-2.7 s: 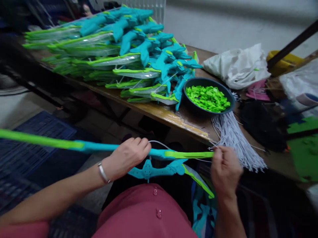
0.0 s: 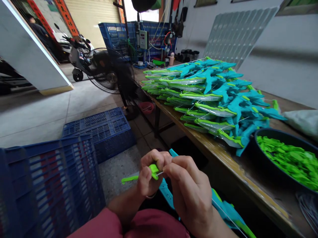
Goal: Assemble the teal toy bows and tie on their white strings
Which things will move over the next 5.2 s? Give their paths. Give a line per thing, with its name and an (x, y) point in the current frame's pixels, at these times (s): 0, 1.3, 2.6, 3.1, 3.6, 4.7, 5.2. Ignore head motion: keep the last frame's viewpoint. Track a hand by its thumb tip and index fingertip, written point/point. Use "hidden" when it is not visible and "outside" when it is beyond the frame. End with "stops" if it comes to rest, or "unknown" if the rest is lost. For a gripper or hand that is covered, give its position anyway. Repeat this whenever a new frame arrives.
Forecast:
teal and green toy bow: (216, 204) (191, 195) (200, 207) (203, 209) (202, 208) (197, 206) (195, 207)
white bow string: (160, 173) hidden (235, 189) (242, 193) (240, 192) (235, 190) (234, 189)
left hand: (149, 168)/(161, 174) (186, 161)/(187, 165) (185, 159)/(183, 166) (188, 164)/(186, 170) (186, 162)/(184, 164) (188, 161)/(184, 165) (185, 160)/(183, 167)

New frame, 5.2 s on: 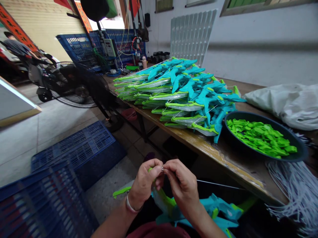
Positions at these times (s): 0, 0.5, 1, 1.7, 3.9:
teal and green toy bow: (176, 214) (177, 215) (177, 215) (183, 219) (170, 215)
white bow string: (208, 182) (209, 181) (208, 179) (218, 186) (195, 175)
left hand: (162, 165)/(162, 173) (164, 163)/(163, 170) (164, 161)/(162, 169) (166, 163)/(164, 174) (167, 148)/(164, 154)
right hand: (167, 169)/(162, 173) (169, 168)/(164, 170) (168, 170)/(165, 168) (172, 175)/(171, 181) unknown

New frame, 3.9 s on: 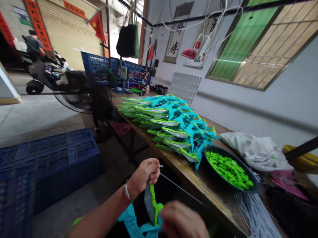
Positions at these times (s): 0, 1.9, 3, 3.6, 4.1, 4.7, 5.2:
teal and green toy bow: (155, 223) (188, 160) (175, 103) hidden hidden hidden hidden
teal and green toy bow: hidden hidden (154, 229) (155, 217) (163, 223) (167, 224) (165, 216)
white bow string: (179, 187) (160, 119) hidden hidden hidden hidden hidden
left hand: (161, 161)/(156, 168) (110, 90)/(107, 96) (143, 104)/(140, 99) (152, 223)/(150, 233) (159, 215)/(159, 209) (159, 217)/(163, 208) (158, 216)/(163, 201)

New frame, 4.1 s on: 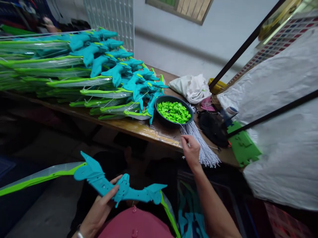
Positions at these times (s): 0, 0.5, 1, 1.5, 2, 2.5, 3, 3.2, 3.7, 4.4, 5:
teal and green toy bow: (123, 188) (124, 190) (121, 186) (126, 177) (123, 182) (129, 181) (131, 181) (131, 180) (129, 179) (127, 181) (124, 179)
small green plastic cap: hidden hidden (176, 110) (132, 175) (123, 187) (138, 180) (133, 186) (133, 186) (132, 184) (130, 185) (125, 182)
left hand: (120, 183)/(123, 175) (115, 190)/(121, 176) (113, 191)/(119, 172) (125, 181)/(125, 165) (125, 187)/(124, 175) (129, 189)/(129, 172) (130, 192)/(130, 174) (129, 191)/(130, 173) (131, 191)/(127, 175) (129, 191)/(126, 179) (122, 182)/(120, 175)
right hand: (182, 136)/(178, 137) (174, 115)/(176, 113) (171, 108)/(172, 110) (133, 179)/(135, 181) (123, 190)/(127, 197) (140, 180)/(140, 178) (137, 182)/(135, 183) (137, 181)/(135, 182) (136, 181)/(135, 181) (129, 184)/(130, 173) (140, 150)/(140, 147)

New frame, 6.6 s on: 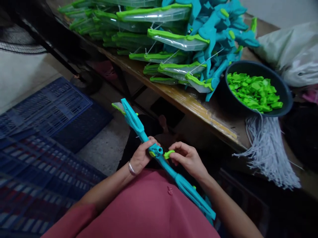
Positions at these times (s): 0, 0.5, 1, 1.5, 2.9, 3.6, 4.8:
teal and green toy bow: (156, 151) (156, 154) (162, 158) (165, 158) (163, 160) (159, 156) hidden
small green plastic cap: (168, 154) (165, 159) (165, 162) (167, 162) (166, 166) (160, 160) hidden
left hand: (155, 141)/(152, 144) (155, 145)/(158, 139) (164, 152)/(168, 145) (166, 155)/(170, 146) (167, 172)/(168, 159) (162, 164)/(162, 156) unknown
right hand: (169, 154)/(170, 151) (167, 156)/(168, 155) (168, 159)/(168, 158) (172, 159)/(171, 162) (168, 164)/(169, 151) (161, 157)/(163, 147) (252, 133)/(241, 133)

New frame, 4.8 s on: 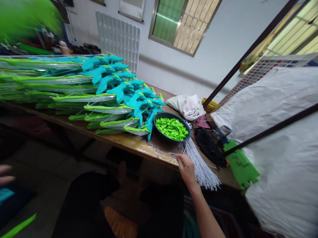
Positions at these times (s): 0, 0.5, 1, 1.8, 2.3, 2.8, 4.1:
teal and green toy bow: hidden (110, 233) outside outside outside stops
white bow string: (172, 154) outside (140, 208) (137, 211) (156, 202) (155, 205) (153, 204)
right hand: (178, 156)/(175, 158) outside (147, 215)/(137, 220) (152, 181)/(152, 181) (167, 184)/(165, 186) (160, 187)/(157, 189) (161, 184)/(159, 189)

